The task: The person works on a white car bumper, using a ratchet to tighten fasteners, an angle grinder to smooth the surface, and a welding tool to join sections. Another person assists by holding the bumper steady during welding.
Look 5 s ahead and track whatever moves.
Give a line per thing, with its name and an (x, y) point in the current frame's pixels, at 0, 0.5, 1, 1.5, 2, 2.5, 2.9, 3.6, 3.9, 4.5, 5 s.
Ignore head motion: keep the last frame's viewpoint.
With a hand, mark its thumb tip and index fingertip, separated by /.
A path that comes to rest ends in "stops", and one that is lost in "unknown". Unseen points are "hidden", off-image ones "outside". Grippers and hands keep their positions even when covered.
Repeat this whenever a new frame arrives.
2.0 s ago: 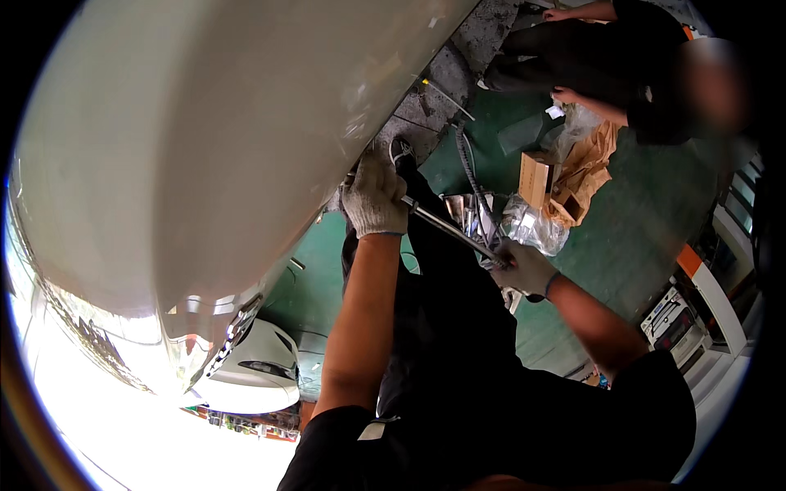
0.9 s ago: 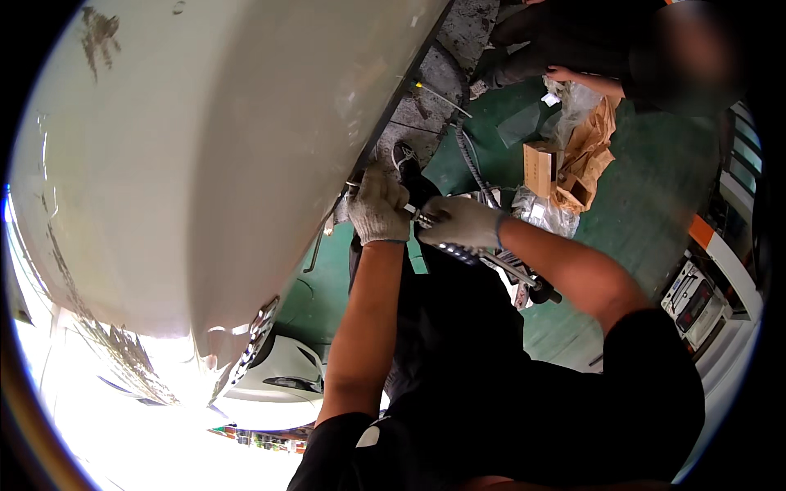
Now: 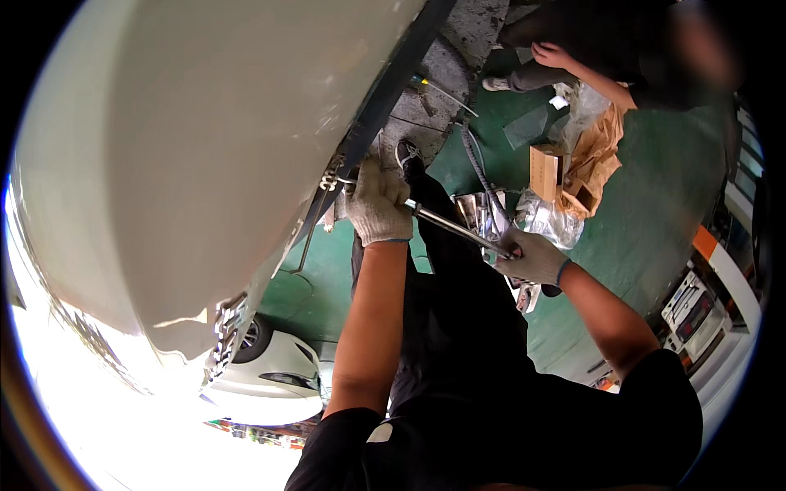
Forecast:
chrome slide hammer dent puller: (454, 228) (448, 220) (445, 214) (465, 215) (480, 225) (476, 218) (459, 220) (428, 198) (432, 197) (431, 223) (444, 228)
left hand: (366, 154)/(371, 177) (372, 152)/(367, 168) (381, 154)/(374, 161) (371, 151)/(380, 159) (399, 173)/(417, 177) (399, 171)/(418, 176) (390, 182)/(410, 185) (331, 155)/(343, 160) (355, 137)/(360, 147) (359, 151)/(366, 157) (358, 155)/(365, 161)
right hand: (497, 266)/(504, 250) (496, 257)/(503, 244) (514, 265)/(518, 250) (512, 261)/(501, 226) (513, 264)/(509, 230) (511, 256)/(505, 218) (486, 248)/(480, 219) (481, 231)/(475, 204) (479, 250)/(484, 215) (465, 269)/(463, 238) (427, 245)/(426, 219)

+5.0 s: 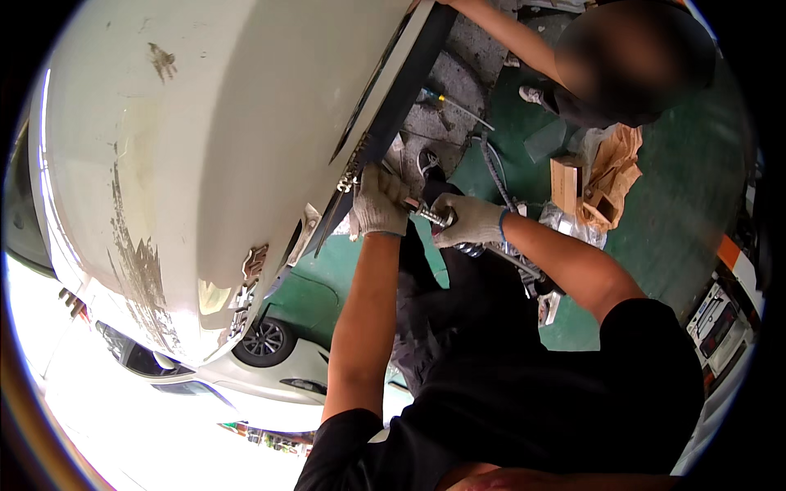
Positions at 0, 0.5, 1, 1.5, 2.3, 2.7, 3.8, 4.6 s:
chrome slide hammer dent puller: (452, 228) (457, 229) (450, 219) (446, 218) (452, 225) (440, 240) (466, 219) (465, 215)
L-shaped metal rod: (332, 215) (332, 215) (332, 215) (332, 215) (332, 215) (337, 202) (398, 140) (382, 85)
left hand: (373, 162)/(379, 167) (379, 163)/(388, 171) (385, 163)/(391, 169) (387, 172)/(393, 192) (356, 182)/(373, 174) (321, 203)/(331, 182) (388, 167)/(382, 172) (376, 100)/(347, 99)
right hand: (436, 243)/(436, 221) (455, 246)/(455, 218) (478, 256)/(477, 226) (480, 258)/(476, 227) (522, 278)/(520, 253) (522, 281)/(518, 258) (508, 278)/(509, 255) (482, 278)/(486, 261)

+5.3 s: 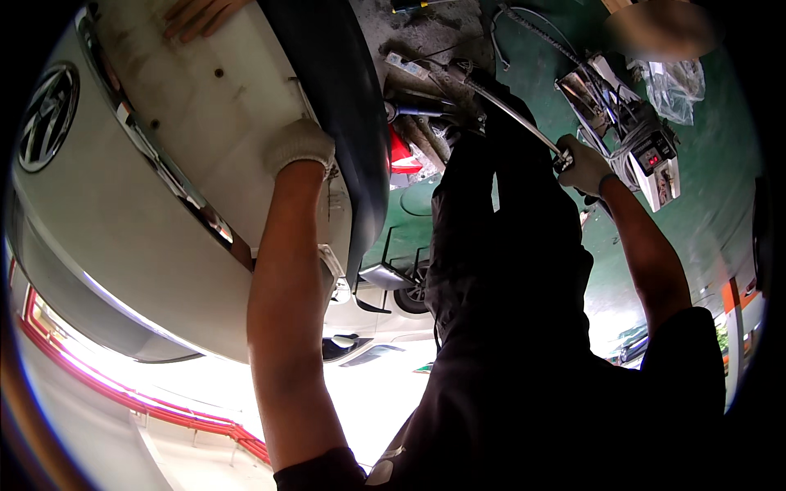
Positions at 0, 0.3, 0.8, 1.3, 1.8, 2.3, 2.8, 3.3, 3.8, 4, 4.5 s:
chrome slide hammer dent puller: (516, 115) (496, 141) (482, 173) (468, 166) (469, 169) (479, 169) (472, 152) (486, 176) (472, 143) (479, 148) (490, 169)
L-shaped metal rod: (306, 108) (309, 124) stops
left hand: (318, 134)/(308, 137) (371, 147)/(372, 157) (367, 130)/(371, 137) (353, 124)/(359, 129) (344, 131)/(352, 142) (351, 125)/(358, 137) (357, 123)/(359, 125) (362, 118)/(368, 130) (369, 120)/(371, 121) (367, 119)/(373, 128) (363, 128)/(373, 131)
right hand: (564, 180)/(562, 150) (578, 205)/(571, 171) (603, 232)/(595, 194) (594, 243)/(590, 184) (601, 240)/(599, 176) (439, 163)/(454, 158) (573, 191)/(585, 160) (444, 169)/(467, 152) (565, 176)/(576, 140) (556, 183)/(565, 149) (432, 182)/(452, 151)

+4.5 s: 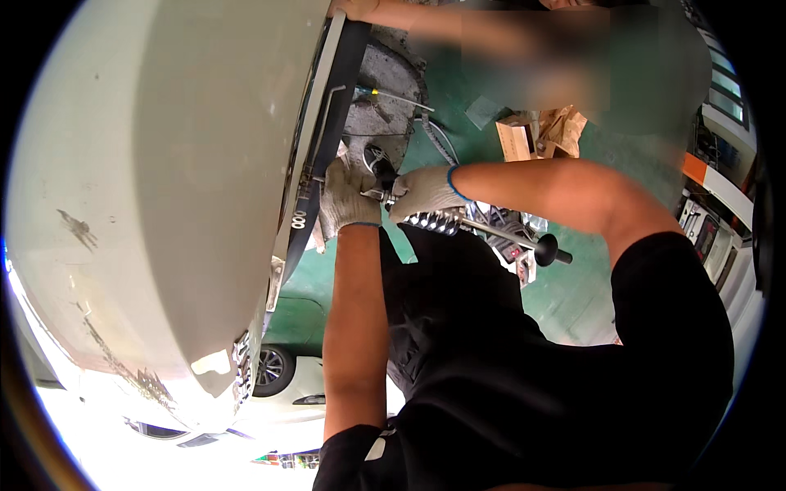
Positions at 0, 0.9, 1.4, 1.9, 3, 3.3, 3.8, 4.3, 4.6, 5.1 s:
chrome slide hammer dent puller: (445, 218) (507, 260) (527, 234) (469, 231) hidden hidden hidden hidden hidden hidden
left hand: (337, 160)/(345, 166) (525, 229)/(524, 225) (422, 248)/(410, 228) (352, 274)/(352, 276) (339, 272)/(330, 269) (307, 313)/(297, 314) (257, 246)/(223, 250) (249, 258)/(221, 262) (252, 257)/(226, 261) (252, 259)/(230, 262)
right hand: (399, 220)/(406, 204) (502, 262)/(499, 263) (519, 249)/(516, 251) (453, 236)/(451, 238) (441, 199)/(439, 198) (409, 172)/(410, 179) (289, 184)/(298, 186) (283, 190)/(296, 194) (283, 184)/(293, 195) (283, 182)/(290, 192)

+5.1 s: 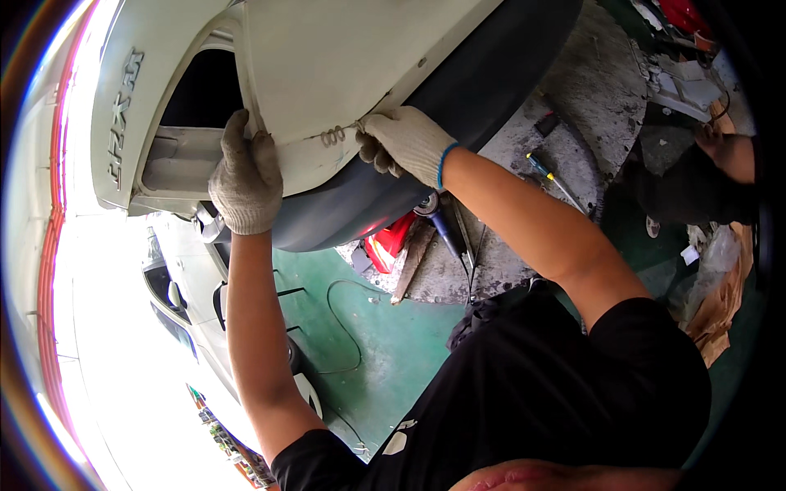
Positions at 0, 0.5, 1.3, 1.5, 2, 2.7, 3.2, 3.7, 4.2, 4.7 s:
bunch of metal pull rings: (335, 135) (330, 136) (322, 145) (310, 154) (324, 143) (328, 146) (330, 139) (331, 142) (320, 148) (326, 180)
right hand: (364, 120)/(367, 144) (371, 113)/(379, 129) (372, 113)/(383, 127) (353, 125)/(360, 146) (351, 128)/(343, 142) (330, 131)/(333, 157) (325, 135)/(339, 139) (326, 138)/(330, 153) (323, 139)/(327, 155) (340, 167)/(356, 179)

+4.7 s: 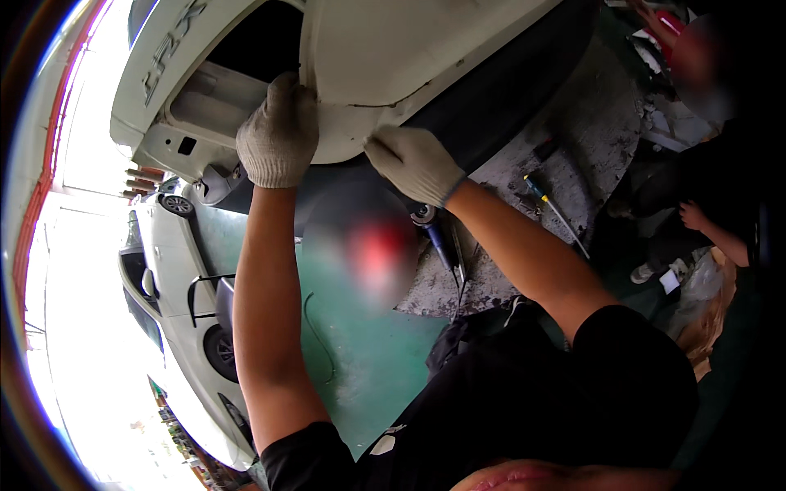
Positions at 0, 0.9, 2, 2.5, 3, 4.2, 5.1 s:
bunch of metal pull rings: (371, 142) (427, 145) hidden hidden hidden hidden hidden
blue angle grinder: (437, 241) (437, 241) (437, 241) (437, 241) (440, 235) (480, 299) (485, 226)
left hand: (306, 91)/(296, 78) (134, 298)/(118, 261) (127, 268)/(116, 225) (280, 128)/(259, 101) (288, 132)/(276, 104) (527, 298)/(529, 307) (539, 243)/(532, 218)
right hand: (371, 145)/(382, 161) (430, 140)/(433, 135) (483, 251)/(481, 254) (503, 286)/(501, 288) (448, 267)/(459, 260) (477, 364)/(515, 338) (531, 286)/(536, 217)

